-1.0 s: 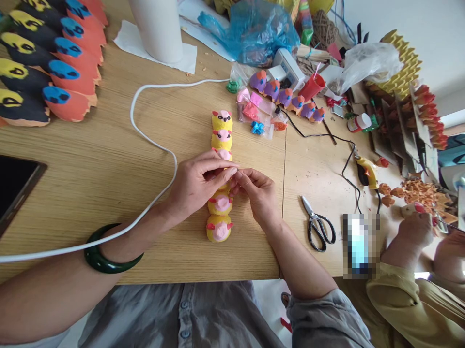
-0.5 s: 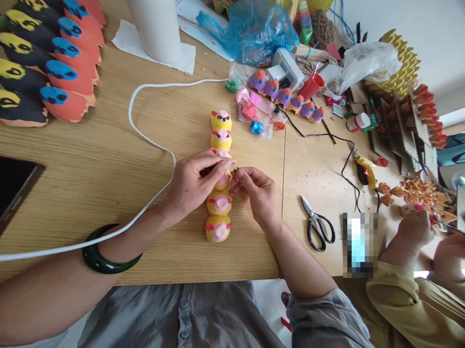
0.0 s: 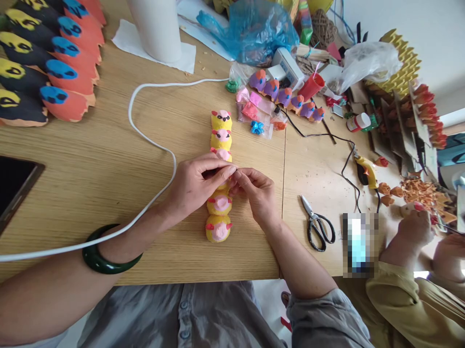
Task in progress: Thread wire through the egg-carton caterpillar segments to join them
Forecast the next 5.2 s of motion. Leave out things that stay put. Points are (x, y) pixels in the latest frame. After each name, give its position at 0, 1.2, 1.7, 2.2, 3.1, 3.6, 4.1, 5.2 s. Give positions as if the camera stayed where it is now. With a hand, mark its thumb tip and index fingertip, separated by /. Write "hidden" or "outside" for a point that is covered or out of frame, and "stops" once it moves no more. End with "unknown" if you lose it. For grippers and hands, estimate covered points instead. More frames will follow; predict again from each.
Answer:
tiny black clay piece: (236, 169) (238, 163) (221, 136) (217, 136) (217, 135) (216, 135) hidden (220, 134)
left hand: (234, 168)/(237, 171) (222, 150)/(229, 149) (204, 136)/(214, 129) (208, 144)/(215, 132) (209, 145)/(214, 134) (209, 145)/(215, 135) (209, 146)/(215, 134) (221, 148)/(213, 130)
right hand: (233, 169)/(232, 178) (239, 159)/(240, 168) (225, 137)/(226, 145) (222, 136)/(223, 143) (221, 134)/(224, 143) (221, 133)/(227, 143) (218, 133)/(231, 144) (234, 169)/(232, 169)

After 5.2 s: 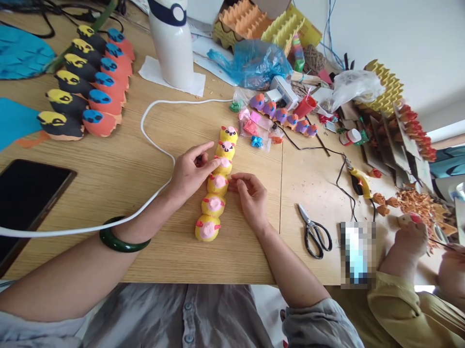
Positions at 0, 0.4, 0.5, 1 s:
left hand: (224, 160)/(217, 144) (217, 154)/(213, 140) (212, 153)/(217, 136) (241, 181)/(242, 153)
right hand: (236, 178)/(234, 178) (236, 179)/(232, 178) (239, 178)/(236, 177) (240, 186)/(236, 177)

